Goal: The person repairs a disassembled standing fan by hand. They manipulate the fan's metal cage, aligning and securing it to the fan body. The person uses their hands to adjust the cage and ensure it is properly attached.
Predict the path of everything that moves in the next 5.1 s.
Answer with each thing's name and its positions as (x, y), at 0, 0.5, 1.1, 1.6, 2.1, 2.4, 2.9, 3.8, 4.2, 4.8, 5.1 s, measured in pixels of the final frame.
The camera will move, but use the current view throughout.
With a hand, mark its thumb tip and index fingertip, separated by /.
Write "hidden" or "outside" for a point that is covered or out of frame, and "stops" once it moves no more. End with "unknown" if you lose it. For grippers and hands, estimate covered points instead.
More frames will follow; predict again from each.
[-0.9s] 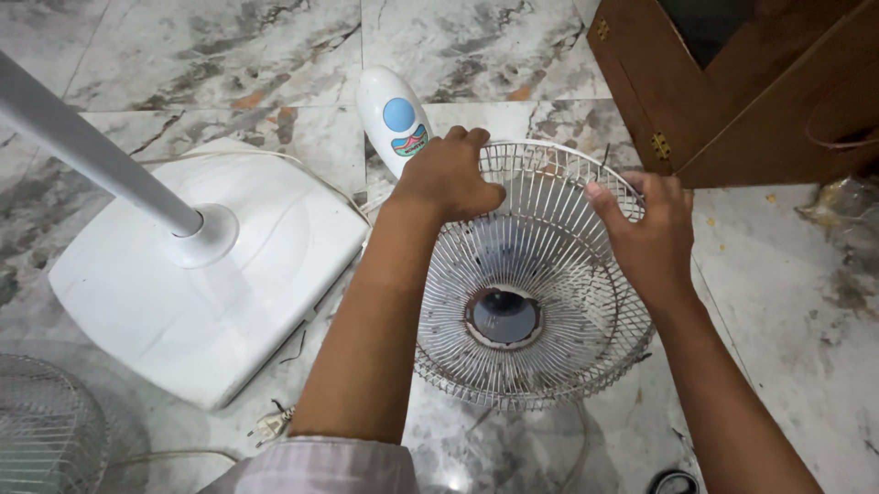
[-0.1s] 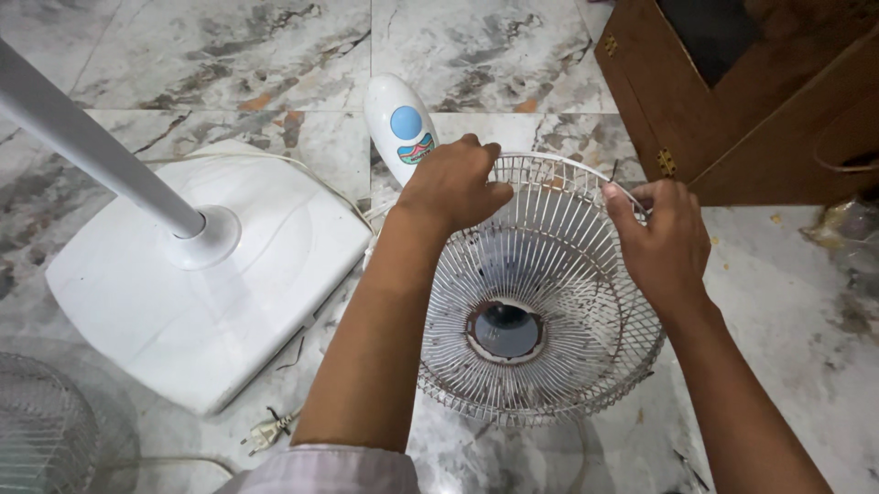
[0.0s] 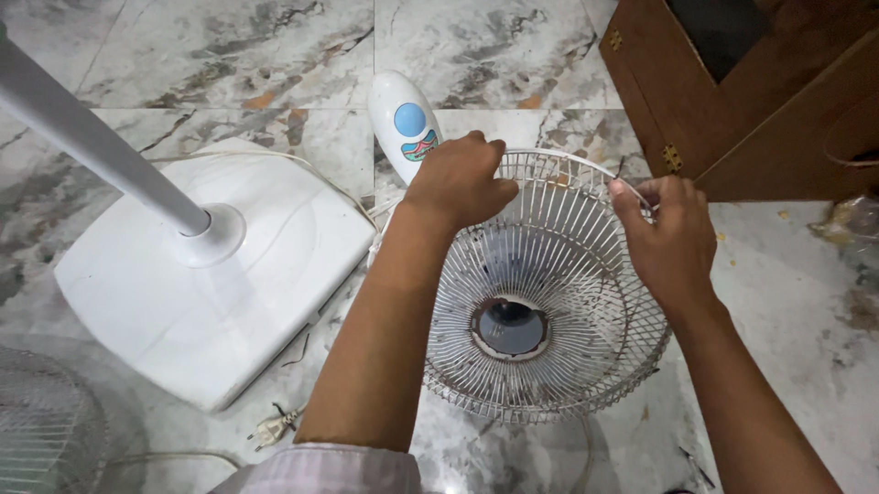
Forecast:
left hand: (509, 185)/(491, 165) (589, 182)/(573, 148) (616, 184)/(604, 166) (605, 179)/(607, 161) (608, 172)/(590, 162) (617, 182)/(592, 167) (617, 186)/(607, 170) (611, 173)/(595, 174) (615, 175)/(599, 168) (620, 175)/(602, 164) (594, 169)/(557, 143)
right hand: (613, 191)/(641, 203) (623, 190)/(627, 181) (625, 187)/(627, 170) (647, 186)/(639, 175) (615, 180)/(616, 167) (624, 171)/(624, 168) (641, 171)/(639, 173) (628, 167)/(631, 173) (629, 167)/(631, 172) (632, 171)/(633, 176) (633, 174)/(630, 176)

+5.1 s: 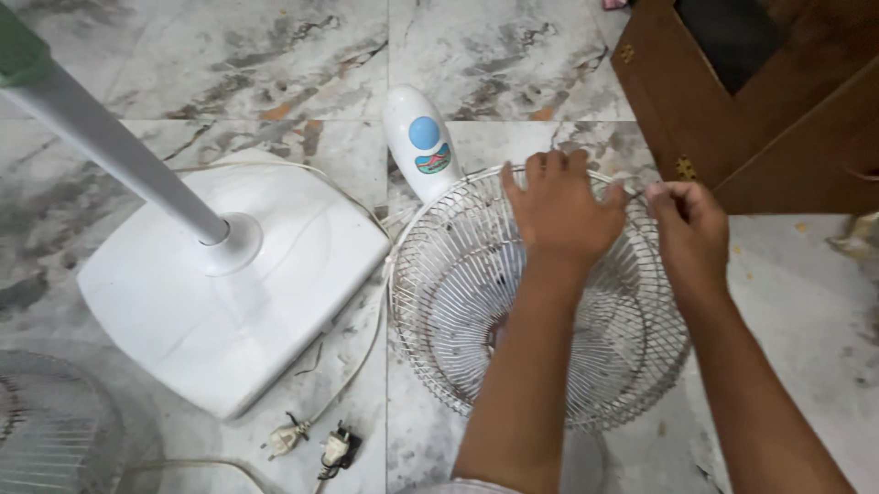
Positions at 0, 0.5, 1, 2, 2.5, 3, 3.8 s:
white fan with round wire cage: (538, 299) (552, 295) (555, 297) (605, 309) (665, 333) (778, 389) (800, 387)
left hand: (615, 185)/(577, 158) (468, 192)/(437, 193) (490, 202)/(430, 191) (538, 160)/(442, 168) (602, 147)/(456, 168) (758, 103)/(503, 159) (794, 96)/(538, 178)
right hand: (654, 189)/(651, 191) (680, 264)/(659, 240) (665, 278)/(663, 244) (772, 225)/(733, 229) (878, 209)/(815, 217) outside outside

